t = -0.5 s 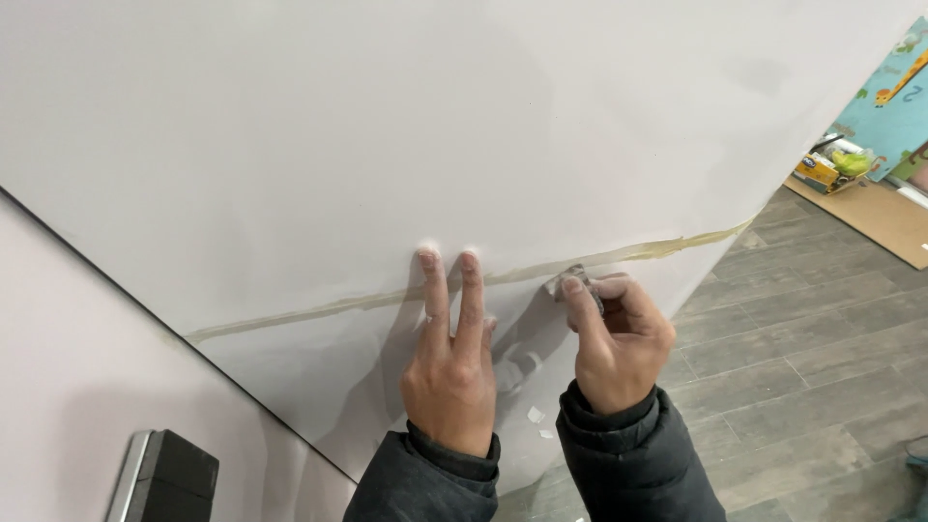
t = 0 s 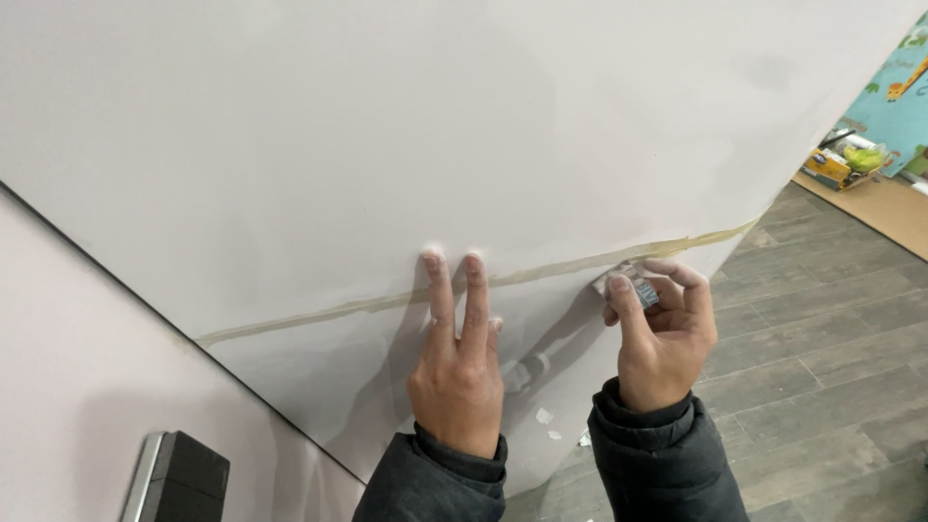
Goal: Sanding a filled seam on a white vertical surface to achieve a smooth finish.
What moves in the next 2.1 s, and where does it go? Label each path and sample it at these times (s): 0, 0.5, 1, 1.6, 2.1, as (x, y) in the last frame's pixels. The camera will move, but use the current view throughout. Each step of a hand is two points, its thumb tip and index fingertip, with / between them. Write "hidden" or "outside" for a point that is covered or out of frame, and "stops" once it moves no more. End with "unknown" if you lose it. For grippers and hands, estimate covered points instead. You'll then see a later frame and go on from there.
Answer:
small folded gray sandpaper: (626, 284) (612, 285) (599, 288) (583, 290) (587, 288)
right hand: (615, 279)/(642, 271) (610, 271)/(627, 270) (597, 275)/(603, 274) (595, 271)/(598, 269) (603, 269)/(606, 268)

